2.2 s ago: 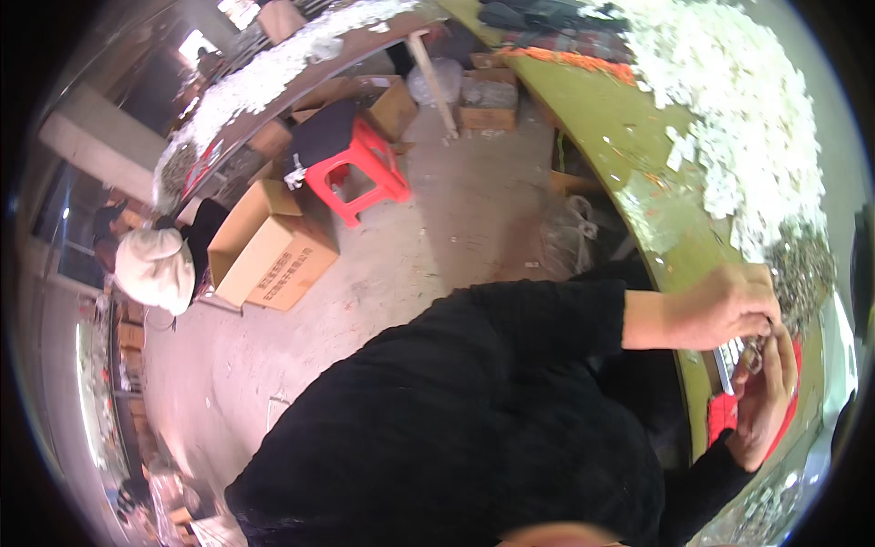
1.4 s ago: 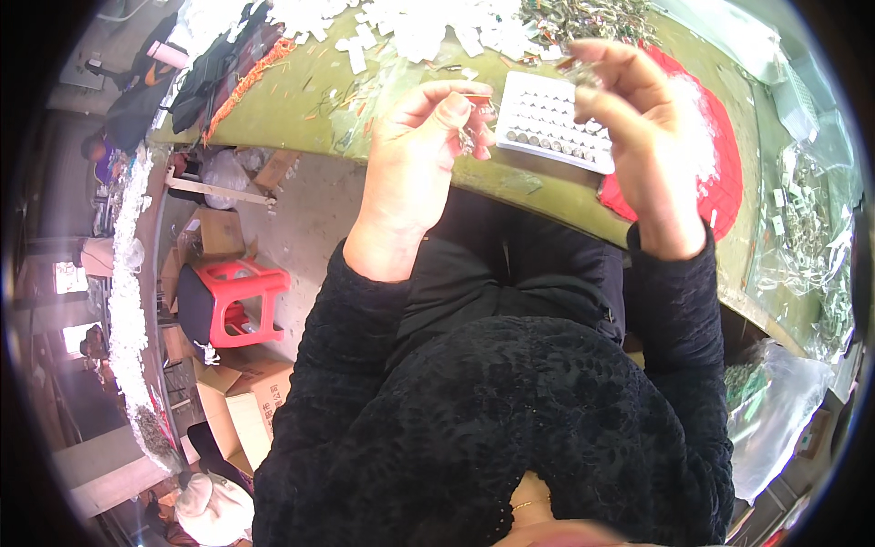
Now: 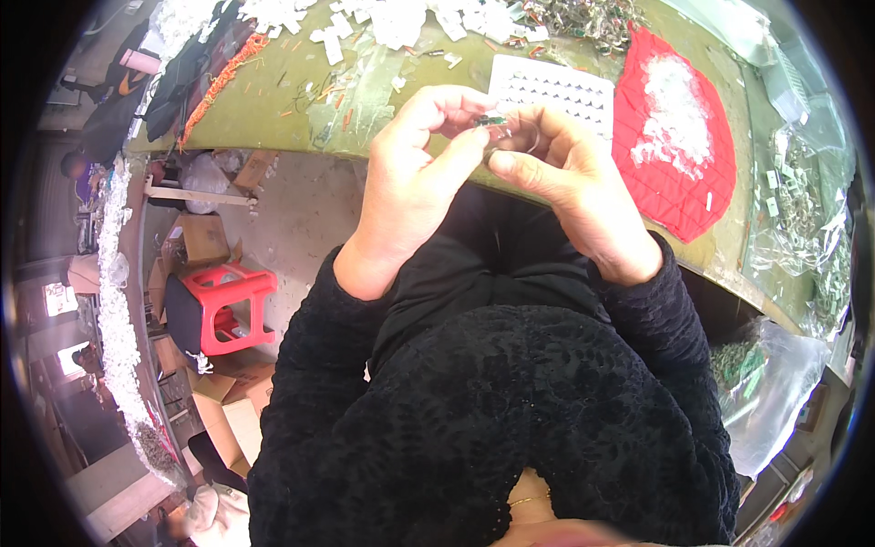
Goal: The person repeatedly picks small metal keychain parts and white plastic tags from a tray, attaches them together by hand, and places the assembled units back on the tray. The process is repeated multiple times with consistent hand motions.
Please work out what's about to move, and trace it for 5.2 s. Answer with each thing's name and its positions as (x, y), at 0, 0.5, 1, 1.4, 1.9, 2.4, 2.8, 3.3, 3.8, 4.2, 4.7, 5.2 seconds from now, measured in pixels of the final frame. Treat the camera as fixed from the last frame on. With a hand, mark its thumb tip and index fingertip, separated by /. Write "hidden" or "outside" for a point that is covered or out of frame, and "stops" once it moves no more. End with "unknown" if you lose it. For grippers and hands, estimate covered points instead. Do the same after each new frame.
wire light string with green circuit board: (495, 126) (581, 136) (492, 137) (494, 146) (492, 150) (498, 152) (501, 152) (503, 153) (508, 186) (510, 204) (521, 179) (513, 157)
left hand: (477, 134)/(483, 106) (455, 125)/(468, 100) (474, 146)/(480, 113) (465, 149)/(477, 126) (475, 152)/(476, 137) (471, 149)/(485, 140) (474, 147)/(487, 143) (472, 152)/(489, 157) (489, 186)/(498, 164) (500, 207)/(526, 174) (415, 62)/(405, 52) (379, 54)/(372, 51)
right hand: (500, 157)/(494, 132) (581, 136)/(572, 120) (521, 171)/(507, 134) (520, 163)/(519, 174) (498, 166)/(493, 188) (519, 157)/(511, 173) (527, 161)/(518, 174) (533, 159)/(528, 170) (541, 199)/(534, 156) (523, 213)/(521, 201) (533, 176)/(525, 173) (526, 155)/(518, 158)

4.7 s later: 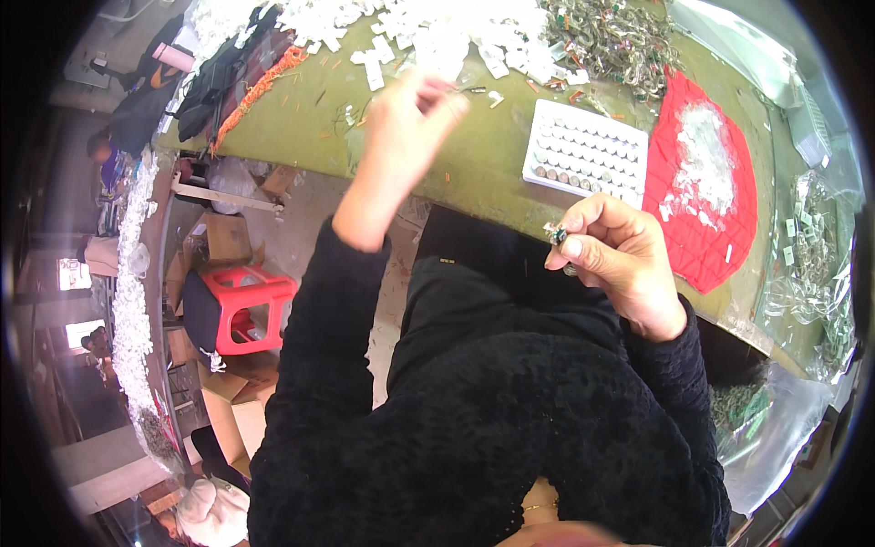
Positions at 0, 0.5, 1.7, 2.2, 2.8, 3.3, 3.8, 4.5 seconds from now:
wire light string with green circuit board: (558, 238) (552, 213) (537, 222) (536, 225) (528, 240) (559, 269) (558, 274) (546, 283)
white plastic battery case: hidden (411, 72) (516, 189) (511, 208) (504, 208) (518, 210) (537, 214) (546, 216)
left hand: (459, 101)/(449, 88) (421, 85)/(414, 81) (526, 213)/(528, 196) (520, 217)/(523, 198) (500, 216)/(528, 204) (515, 225)/(538, 202) (531, 228)/(552, 211) (535, 224)/(555, 218)
right hand: (570, 237)/(561, 231) (564, 213)/(556, 214) (538, 240)/(538, 212) (538, 238)/(552, 229) (536, 254)/(538, 249) (622, 199)/(628, 194) (620, 198)/(618, 179) (612, 215)/(617, 199)

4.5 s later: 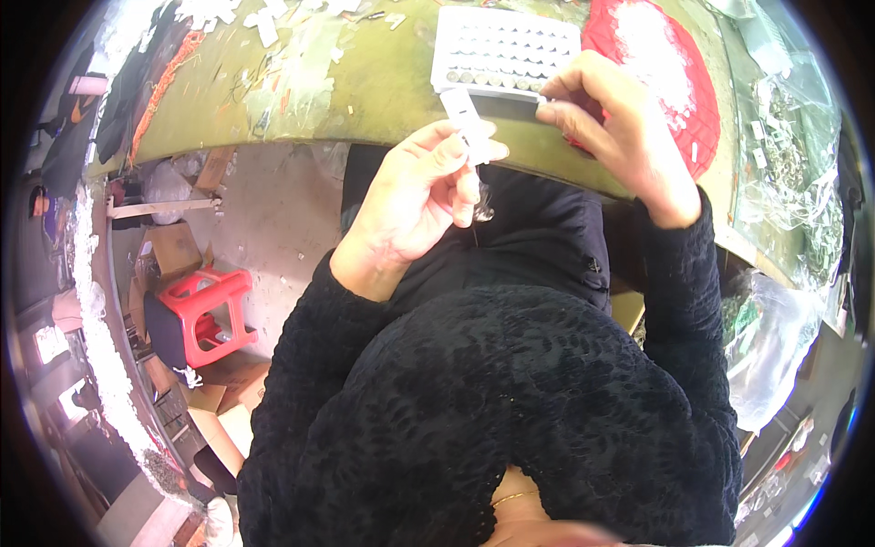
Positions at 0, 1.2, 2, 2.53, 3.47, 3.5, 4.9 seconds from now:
wire light string with green circuit board: (483, 204) (508, 204) (507, 200) (502, 242) (518, 226) (518, 221) (546, 222)
white plastic battery case: (468, 126) (499, 146) (494, 148) (502, 201) (501, 180) (500, 177) (534, 195)
left hand: (455, 137)/(480, 128) (477, 156)/(506, 150) (475, 156)/(496, 154) (488, 213)/(503, 204) (494, 184)/(502, 156) (495, 186)/(502, 155) (518, 180)/(537, 173)
right hand: (548, 113)/(552, 94) (565, 111)/(562, 101) (511, 165)/(514, 144) (505, 208)/(502, 167) (530, 211)/(523, 168) (530, 212)/(525, 169) (621, 123)/(617, 115)

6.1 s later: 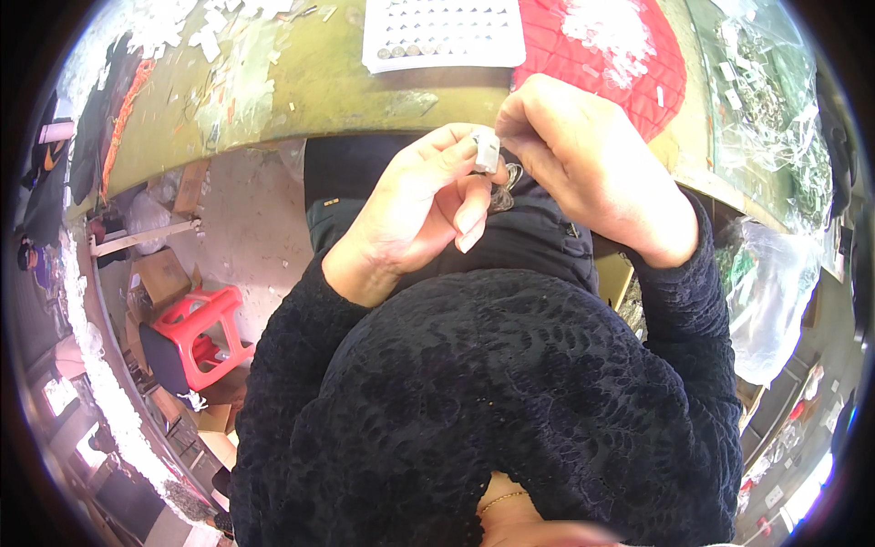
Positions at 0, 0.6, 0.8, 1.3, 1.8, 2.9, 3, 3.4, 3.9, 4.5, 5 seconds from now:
wire light string with green circuit board: (503, 190) (490, 194) (483, 197) (728, 56) hidden hidden hidden hidden hidden hidden hidden
white plastic battery case: (485, 152) (485, 153) (480, 158) (727, 47) hidden hidden hidden hidden hidden hidden hidden
wire light string with green circuit board: hidden hidden hidden hidden outside (419, 63) (424, 74) (430, 108) (424, 90) (400, 112) (449, 117)
white plastic battery case: hidden hidden hidden hidden hidden (353, 69) (368, 66) (388, 89) (370, 90) (372, 98) (355, 95)
left hand: (459, 132)/(490, 146) (466, 137)/(489, 143) (470, 142)/(485, 148) (345, 12)/(343, 7) (300, 5)/(287, 9) (399, 78)/(387, 61) (403, 82)/(386, 74) (408, 95)/(414, 115) (381, 84)/(416, 55) (394, 119)/(405, 98) (369, 104)/(392, 77)
right hand: (518, 143)/(515, 129) (515, 154)/(511, 135) (504, 173)/(509, 150) (718, 64)/(729, 41) outside (425, 63)/(423, 48) (425, 79)/(429, 60) (453, 110)/(432, 80) (445, 97)/(440, 86) (413, 116)/(395, 106) (413, 118)/(419, 107)

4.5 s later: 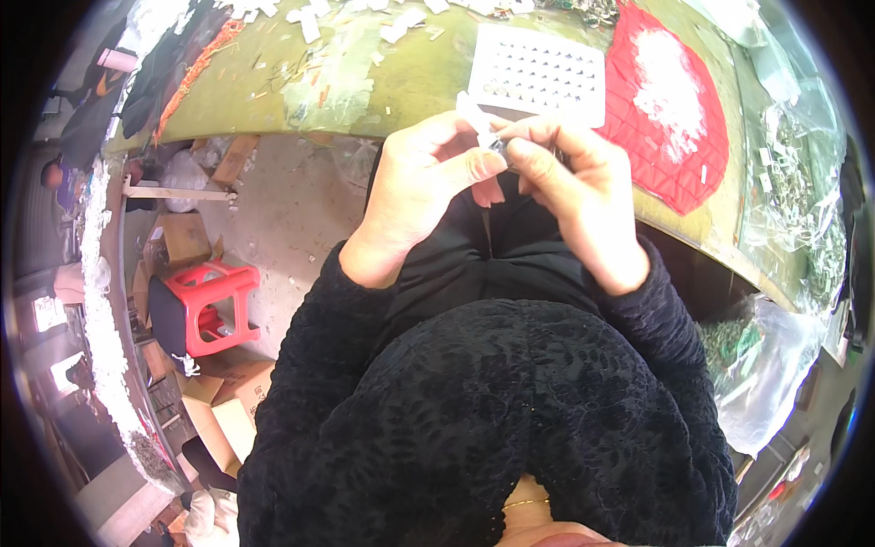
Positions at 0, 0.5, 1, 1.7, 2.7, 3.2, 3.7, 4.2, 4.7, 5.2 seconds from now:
wire light string with green circuit board: (503, 146) (541, 161) (553, 160) (521, 165) (526, 211) (523, 196) (539, 206) (539, 218) (530, 200) (536, 191)
white plastic battery case: (481, 127) (466, 120) (487, 141) (500, 145) (499, 146) (501, 134) (518, 151) (528, 170) (512, 147) (517, 144)
left hand: (497, 152)/(505, 134) (478, 132)/(500, 114) (493, 147)/(512, 130) (509, 168)/(533, 149) (493, 154)/(518, 145) (492, 140)/(517, 133) (499, 156)/(522, 157) (513, 179)/(527, 182) (497, 151)/(523, 151) (496, 147)/(519, 147)
right hand: (517, 154)/(500, 140) (511, 154)/(517, 146) (524, 158)/(530, 150) (528, 173)/(534, 134) (582, 94)/(579, 79) (581, 103)/(582, 90) (546, 175)/(548, 161) (535, 189)/(542, 180) (570, 108)/(566, 95) (548, 147)/(553, 131)

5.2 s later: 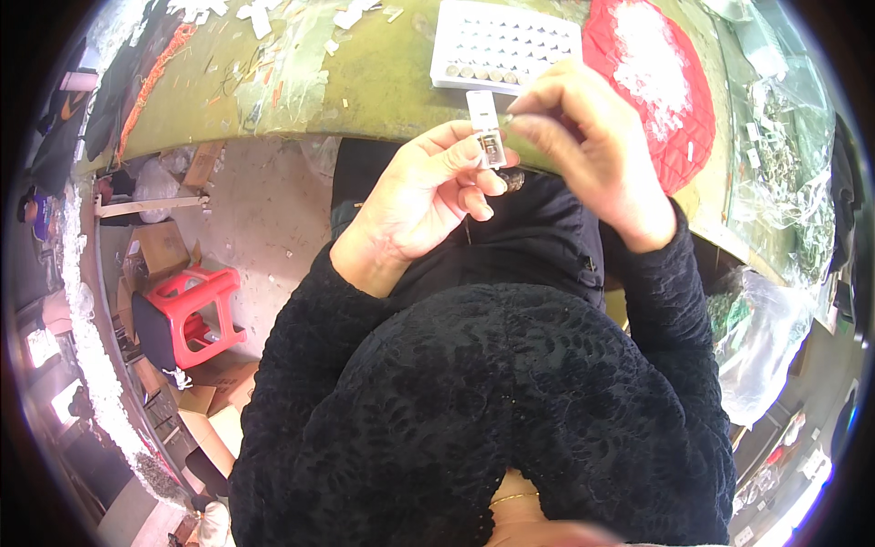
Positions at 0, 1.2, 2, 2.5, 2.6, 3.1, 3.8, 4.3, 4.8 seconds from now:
wire light string with green circuit board: (510, 179) (524, 193) (513, 223) (503, 201) (511, 206) (518, 211) (551, 190) (546, 190) (535, 204)
white plastic battery case: (487, 130) (499, 142) (497, 181) (496, 171) (495, 162) (501, 162) (537, 155) (529, 160) (528, 172)
left hand: (463, 135)/(489, 132) (473, 147)/(500, 156) (477, 189)/(502, 178) (477, 148)/(500, 154) (490, 163)/(505, 149) (495, 168)/(512, 151) (514, 148)/(548, 138) (503, 146)/(535, 147) (503, 150)/(533, 161)
right hand: (522, 131)/(526, 113) (517, 158)/(520, 146) (509, 200)/(496, 169) (515, 195)/(497, 162) (522, 190)/(505, 160) (519, 203)/(513, 157) (630, 113)/(628, 98) (574, 142)/(575, 125) (556, 169)/(554, 157)

